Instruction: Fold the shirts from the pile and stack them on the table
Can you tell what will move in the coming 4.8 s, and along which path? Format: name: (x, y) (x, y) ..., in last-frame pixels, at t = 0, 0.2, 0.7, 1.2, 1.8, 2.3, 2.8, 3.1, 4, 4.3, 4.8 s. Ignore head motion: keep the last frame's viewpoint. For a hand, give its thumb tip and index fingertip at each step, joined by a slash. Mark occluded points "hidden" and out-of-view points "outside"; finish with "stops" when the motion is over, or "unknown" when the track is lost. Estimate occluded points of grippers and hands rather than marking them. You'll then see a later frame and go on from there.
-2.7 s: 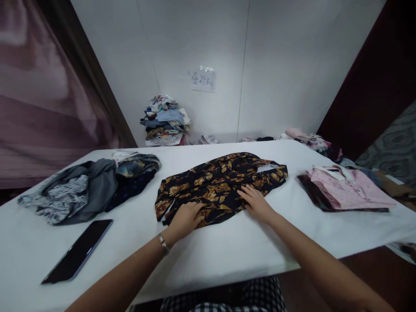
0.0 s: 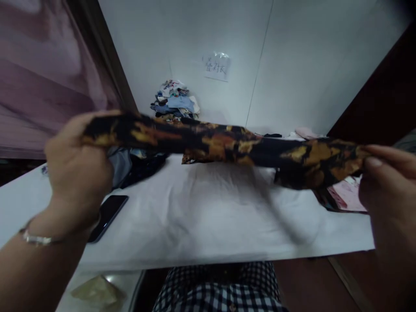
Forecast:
black shirt with gold floral print: (221, 146) (225, 189) (220, 192) (217, 189) (217, 188) (220, 185) (216, 188) (224, 194) (226, 193) (229, 174) (231, 177)
left hand: (111, 136)/(117, 111) (138, 199)/(145, 193) (161, 204)/(163, 201) unknown
right hand: (360, 158)/(369, 146) (319, 193)/(318, 187) (287, 184)/(284, 181) (276, 214)/(276, 197) (321, 202)/(314, 194) (276, 127)/(277, 121) (298, 204)/(295, 205) (307, 211)/(305, 211) (268, 170)/(266, 170) (271, 152)/(277, 146) (284, 204)/(281, 197)

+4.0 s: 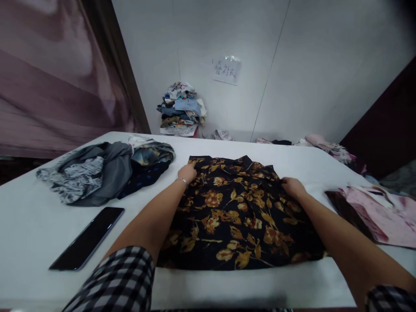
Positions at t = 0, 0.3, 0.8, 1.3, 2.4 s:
black shirt with gold floral print: (234, 208) (238, 186) (242, 192) (245, 191) (233, 198)
left hand: (195, 169)/(194, 168) (199, 148)/(192, 144) (182, 210)/(175, 205) (168, 197)/(172, 198) (176, 233)/(180, 221)
right hand: (283, 184)/(280, 183) (287, 163)/(293, 157) (304, 230)/(300, 220) (311, 214)/(307, 212) (291, 211)/(284, 207)

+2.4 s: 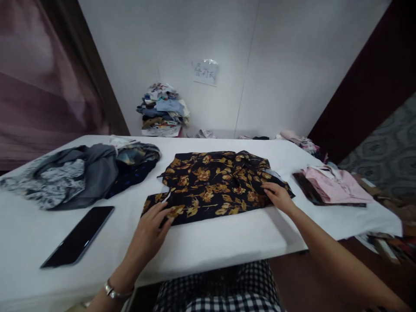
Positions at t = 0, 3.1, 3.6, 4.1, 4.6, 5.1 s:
black shirt with gold floral print: (218, 185) hidden (212, 187) (210, 186) stops

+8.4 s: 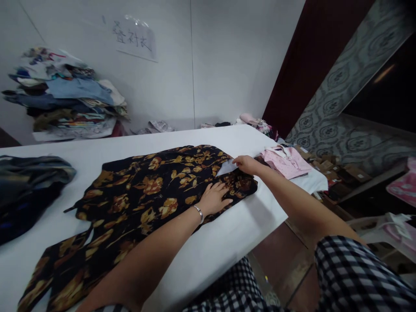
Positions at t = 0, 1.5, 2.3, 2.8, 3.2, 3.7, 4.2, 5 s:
black shirt with gold floral print: (155, 199) (183, 196) (178, 199) (172, 201) (163, 208) (175, 211) (172, 215) (154, 225)
left hand: (231, 200)/(230, 190) (168, 200)/(166, 189) (123, 167)/(119, 162) (111, 154)/(113, 151) (119, 172)/(122, 171) (148, 235)/(154, 230) (152, 238)/(151, 230) (106, 150)/(110, 146)
right hand: (241, 166)/(232, 164) (214, 204)/(212, 189) (200, 209)/(196, 194) unknown

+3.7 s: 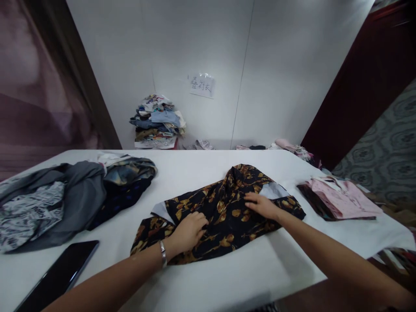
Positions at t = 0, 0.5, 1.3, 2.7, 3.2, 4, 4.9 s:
black shirt with gold floral print: (222, 217) (220, 219) (215, 221) (220, 210) (221, 218) (227, 210) (226, 207)
left hand: (202, 230)/(207, 228) (207, 233)/(206, 227) (201, 157)/(203, 155) (183, 173)/(183, 174) (187, 200)/(191, 199) (179, 167)/(183, 165) (176, 157)/(175, 156)
right hand: (245, 204)/(241, 198) (229, 182)/(223, 181) (230, 174)/(225, 156) (327, 103)/(306, 109) (370, 144)/(339, 142) (336, 122)/(314, 121) unknown

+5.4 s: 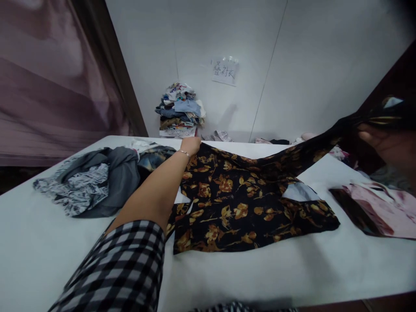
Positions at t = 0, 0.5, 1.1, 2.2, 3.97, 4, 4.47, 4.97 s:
black shirt with gold floral print: (246, 201) (246, 212) (253, 215) (240, 211) (234, 211) (234, 211) (235, 208) (230, 210)
left hand: (200, 143)/(199, 145) (197, 191)/(196, 194) (214, 211)/(211, 213) (191, 205)/(191, 199) (251, 200)/(247, 191) (250, 199)/(246, 191) (245, 197)/(243, 191) (246, 198)/(244, 191)

